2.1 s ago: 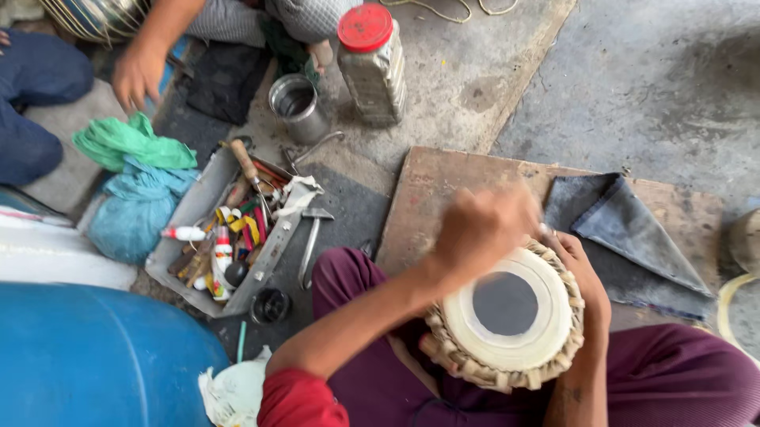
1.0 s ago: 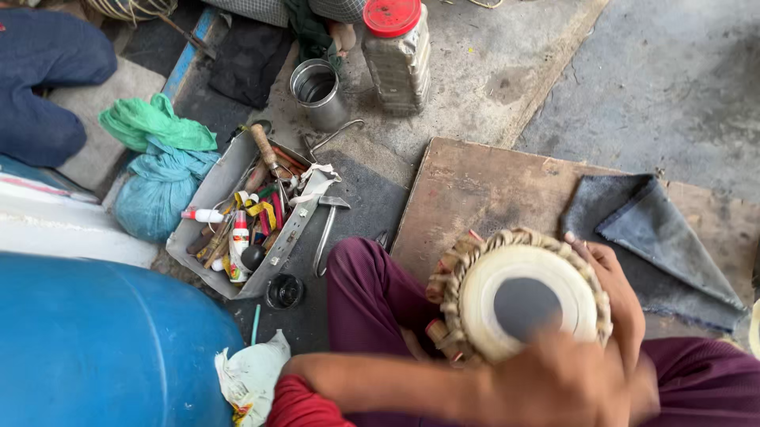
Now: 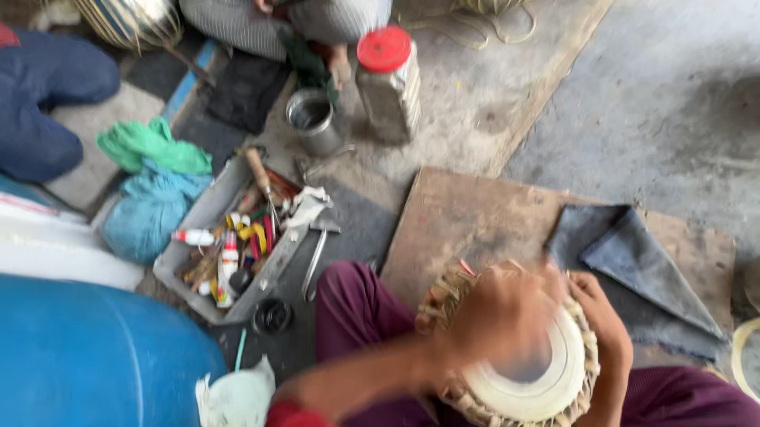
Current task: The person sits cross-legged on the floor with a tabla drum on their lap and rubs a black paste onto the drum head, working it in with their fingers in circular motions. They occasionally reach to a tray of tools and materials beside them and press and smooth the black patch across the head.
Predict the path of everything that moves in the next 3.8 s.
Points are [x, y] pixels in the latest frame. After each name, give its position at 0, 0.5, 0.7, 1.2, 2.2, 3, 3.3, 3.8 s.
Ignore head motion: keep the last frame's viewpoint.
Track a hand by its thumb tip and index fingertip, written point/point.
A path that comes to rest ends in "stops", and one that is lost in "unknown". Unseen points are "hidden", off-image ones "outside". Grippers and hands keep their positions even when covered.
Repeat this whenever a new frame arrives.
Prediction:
tabla drum with cream head and leather lacing: [513, 350] [509, 332] [513, 337] [513, 334] [517, 345] [489, 340] stops
smooth black polishing stone: hidden hidden hidden hidden hidden hidden [536, 352] [556, 345]
left hand: [555, 334]/[554, 316] [592, 379]/[588, 362] [574, 290]/[567, 279] [587, 335]/[578, 326] [547, 267]/[538, 256] [603, 376]/[581, 333] [489, 317]/[467, 288] [184, 59]/[109, 48]
right hand: [559, 271]/[557, 289] [555, 263]/[547, 274] [560, 273]/[554, 275] [567, 311]/[570, 289] [575, 319]/[579, 292] [617, 317]/[615, 296] [509, 335]/[524, 308] [530, 325]/[537, 323]

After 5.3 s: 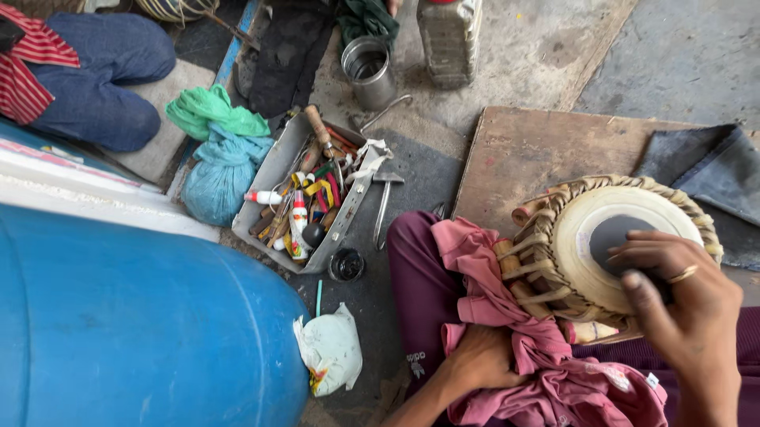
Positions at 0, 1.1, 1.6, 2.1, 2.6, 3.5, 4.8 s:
smooth black polishing stone: [641, 259] [628, 246] stops
pink cloth: [534, 350] [522, 344] [396, 280] [393, 141] [302, 143] [420, 325] [599, 414]
left hand: [536, 376]/[524, 328] [489, 401]/[498, 369] [285, 237]/[258, 205] [105, 21]/outside [71, 28]/outside [382, 420]/[388, 398] [473, 305]/[457, 265]
right hand: [629, 270]/[632, 265] [565, 405]/[553, 372] [562, 330]/[562, 305] [558, 171]/[550, 141] [549, 198]/[515, 172] [597, 377]/[574, 359] [683, 356]/[687, 341]

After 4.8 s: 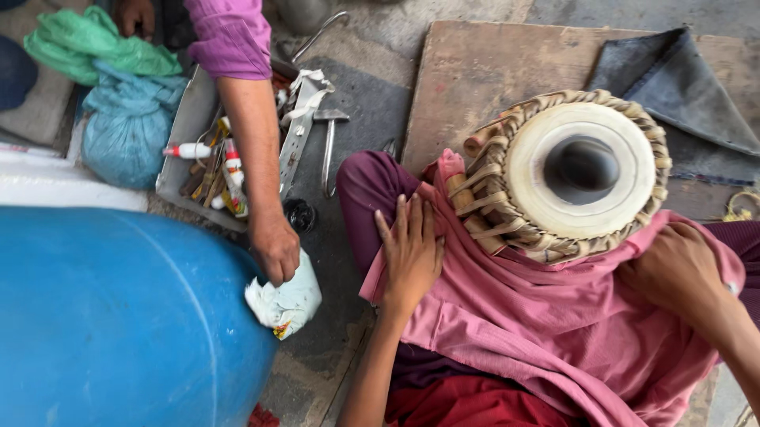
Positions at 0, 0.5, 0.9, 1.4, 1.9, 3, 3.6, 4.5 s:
pink cloth: [552, 314] [551, 317] [549, 310] [557, 313] [556, 305] [559, 299] [555, 299] [552, 292]
left hand: [441, 235]/[424, 199] [449, 261]/[433, 225] [456, 288]/[437, 269] [459, 295]/[442, 269] [458, 293]/[442, 261] [450, 262]/[431, 225] [455, 267]/[439, 227] [454, 267]/[438, 227]
right hand: [622, 257]/[626, 244] [613, 257]/[603, 239] [645, 248]/[651, 249] [631, 236]/[647, 231] [617, 229]/[627, 215] [641, 224]/[654, 219] [627, 226]/[626, 224] [591, 233]/[586, 223]

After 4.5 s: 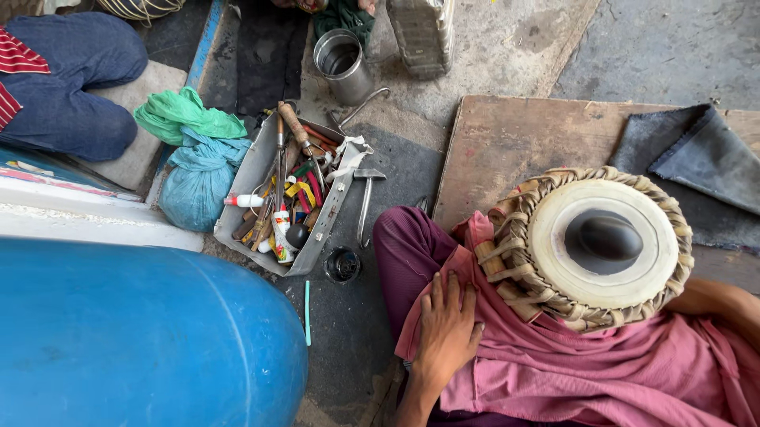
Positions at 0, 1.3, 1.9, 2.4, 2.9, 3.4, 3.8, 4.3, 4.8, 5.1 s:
tabla drum with cream head and leather lacing: [594, 246] [584, 249] [587, 253] [597, 247] [621, 250] [612, 249] [611, 230] [619, 233] [615, 241] [605, 243]
left hand: [483, 326]/[466, 284] [552, 245]/[521, 201] [544, 265]/[529, 216] [553, 248]/[549, 203] [601, 247]/[590, 193] [592, 248]/[577, 201] [581, 227]/[550, 189] [603, 218]/[569, 174] [604, 231]/[571, 192] [600, 239]/[572, 198]
right hand: [631, 300]/[627, 289] [572, 257]/[555, 210] [573, 229]/[567, 193] [601, 196]/[611, 199] [696, 142]/[696, 167] [631, 153]/[643, 162] [601, 162]/[610, 154] [640, 139]/[648, 132] [649, 135]/[662, 140] [637, 155]/[656, 162]

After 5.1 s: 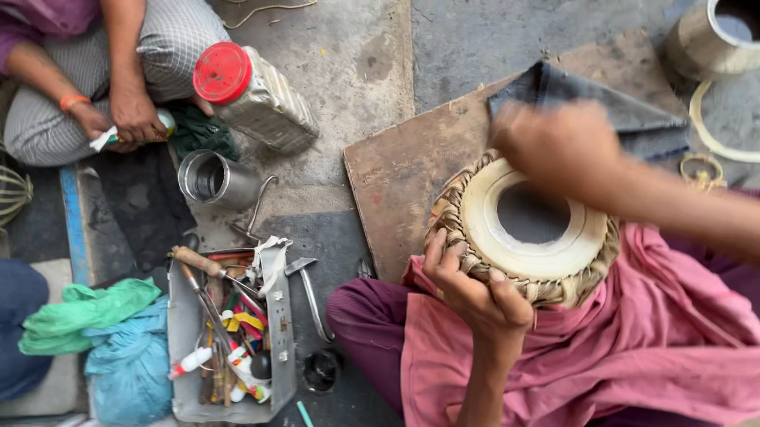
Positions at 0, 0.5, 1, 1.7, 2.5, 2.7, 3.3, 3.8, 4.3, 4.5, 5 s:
tabla drum with cream head and leather lacing: [526, 225] [533, 220] [540, 210] [519, 260] [515, 266] [515, 265] stops
smooth black polishing stone: hidden hidden hidden hidden hidden hidden hidden [546, 267] [548, 257] [550, 254] [539, 253]
left hand: [509, 261]/[466, 230] [507, 262]/[491, 219] [515, 251]/[482, 230] [484, 306]/[476, 262] [486, 322]/[477, 279] [486, 322]/[477, 278] [485, 320]/[483, 273] [544, 326]/[527, 272] [530, 318]/[523, 268] stops
right hand: [503, 145]/[522, 144] [502, 227]/[494, 198] [500, 242]/[505, 231] [493, 215]/[506, 206] [520, 247]/[539, 251] [519, 244]/[538, 251] [528, 232]/[545, 256] [524, 202]/[536, 238] [533, 189]/[546, 229] [535, 181]/[549, 223] [515, 198]/[521, 229]

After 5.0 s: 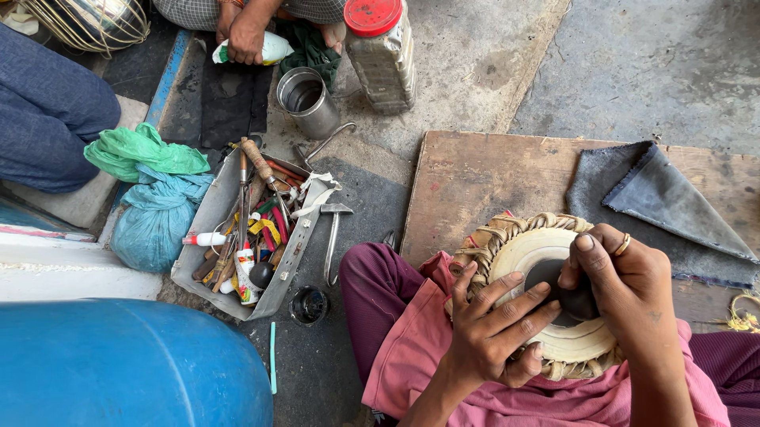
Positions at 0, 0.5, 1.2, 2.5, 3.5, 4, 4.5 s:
tabla drum with cream head and leather lacing: [544, 294] [542, 295] [543, 294] [553, 296] [569, 273] [587, 269] [573, 272]
left hand: [541, 345]/[555, 307] [538, 344]/[553, 309] [539, 344]/[554, 307] [543, 341]/[531, 297] [533, 321]/[537, 294] [556, 317]/[548, 283] [529, 304]/[525, 259]
right hand: [583, 239]/[573, 269] [567, 255]/[568, 262] [551, 266]/[568, 260] [582, 276]/[592, 277] [535, 302]/[529, 282] [549, 333]/[545, 320] [545, 267]/[551, 242]

